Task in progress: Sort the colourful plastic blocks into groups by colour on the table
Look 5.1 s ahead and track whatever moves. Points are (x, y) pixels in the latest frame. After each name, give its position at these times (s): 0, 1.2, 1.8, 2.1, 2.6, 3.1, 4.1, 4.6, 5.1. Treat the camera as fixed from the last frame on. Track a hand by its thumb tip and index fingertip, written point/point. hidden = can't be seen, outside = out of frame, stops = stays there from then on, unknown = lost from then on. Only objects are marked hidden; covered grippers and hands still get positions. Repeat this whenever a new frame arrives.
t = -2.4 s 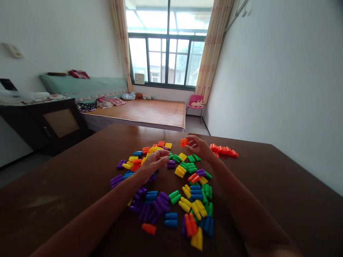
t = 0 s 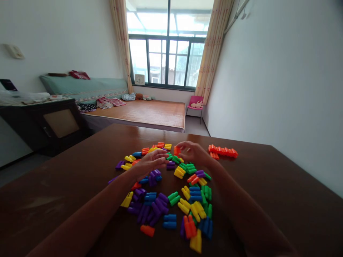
orange block: (177, 151) (218, 158) stops
orange block: hidden (136, 165) (160, 163) (169, 166) (220, 155) (224, 160) stops
orange block: hidden hidden hidden hidden (136, 170) (136, 170) (179, 154) (231, 160) (232, 161)
left hand: (166, 159)/(167, 153) (136, 168)/(141, 163) (162, 167)/(167, 153) (166, 169)/(170, 155) (156, 155)/(159, 149) (129, 171)/(136, 165) (161, 160)/(163, 151) (155, 153)/(156, 147) (142, 153)/(147, 148)
right hand: (183, 156)/(179, 148) (215, 152)/(215, 152) (167, 168)/(160, 160) (174, 163)/(173, 159) (218, 153)/(218, 151) (210, 145)/(211, 146) (185, 154)/(185, 151) (229, 157)/(233, 157) (219, 148)/(221, 150)

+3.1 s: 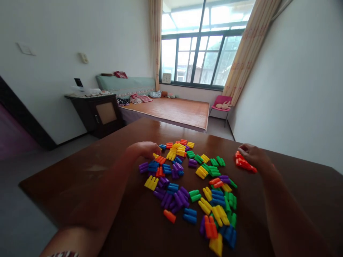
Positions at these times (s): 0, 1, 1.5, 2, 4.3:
orange block: (160, 160) (203, 152) (266, 171) stops
left hand: (156, 159)/(161, 155) (187, 155)/(188, 147) (181, 147)/(182, 142) (167, 146)/(171, 141) (177, 143)/(180, 140)
right hand: (240, 150)/(240, 151) (210, 154)/(210, 151) (262, 167)/(268, 168) (250, 154)/(252, 157) unknown

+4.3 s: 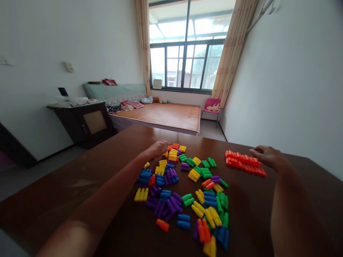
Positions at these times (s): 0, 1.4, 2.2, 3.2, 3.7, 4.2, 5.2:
orange block: (152, 181) (152, 181) hidden (151, 176) (181, 167) (212, 168) (262, 171)
left hand: (168, 148)/(171, 145) (157, 152)/(159, 148) (172, 181)/(178, 175) (150, 181)/(154, 174) (169, 175)/(173, 161) (166, 169)/(170, 163) (173, 162)/(177, 155)

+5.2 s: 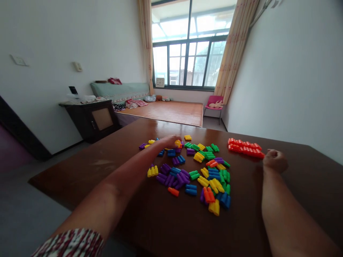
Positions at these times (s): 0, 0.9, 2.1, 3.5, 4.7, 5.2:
orange block: (179, 145) (171, 143) (258, 142) hidden hidden hidden
yellow block: hidden hidden hidden (222, 167) (199, 147) (197, 145)
left hand: (179, 147)/(182, 141) (175, 138)/(173, 137) (184, 146)/(184, 143) (155, 143)/(155, 140) (156, 142)/(159, 144) (156, 142)/(158, 144)
right hand: (273, 153)/(269, 150) (268, 150)/(265, 148) (255, 141)/(258, 144) (229, 139)/(230, 142) (194, 151)/(194, 147) (195, 160)/(197, 158)

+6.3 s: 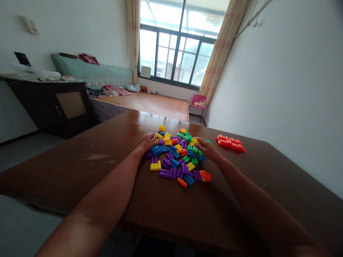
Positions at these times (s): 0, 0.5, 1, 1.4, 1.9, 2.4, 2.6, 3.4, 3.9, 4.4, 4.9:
green block: hidden (209, 143) (209, 143) (209, 143) (209, 143) (206, 142) (197, 144) (217, 147) (223, 148) (207, 146) (202, 146)
right hand: (194, 146)/(192, 138) (190, 157)/(186, 152) (196, 147)/(194, 143) (203, 147)/(200, 144) (199, 149)/(197, 147) (206, 144)/(205, 140) (198, 144)/(198, 143) (220, 142)/(219, 145) (220, 149)/(224, 147) (205, 146)/(207, 144) (185, 146)/(180, 142)

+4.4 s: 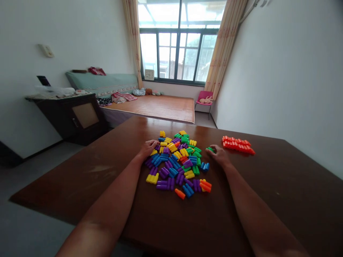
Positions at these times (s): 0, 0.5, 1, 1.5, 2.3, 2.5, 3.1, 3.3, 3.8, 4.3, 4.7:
yellow block: (184, 153) (184, 153) (184, 153) (185, 154) (229, 152) stops
yellow block: hidden hidden hidden hidden hidden (177, 154) (176, 154) (189, 147) (239, 154) (235, 155) (235, 155)
right hand: (208, 150)/(210, 147) (186, 153)/(180, 149) (190, 153)/(190, 150) (186, 156)/(186, 152) (226, 151)/(232, 151) (217, 146)/(220, 144) (179, 154)/(174, 153) (194, 149)/(191, 144) (241, 153)/(244, 155) (233, 146)/(234, 146) (174, 148)/(168, 143)

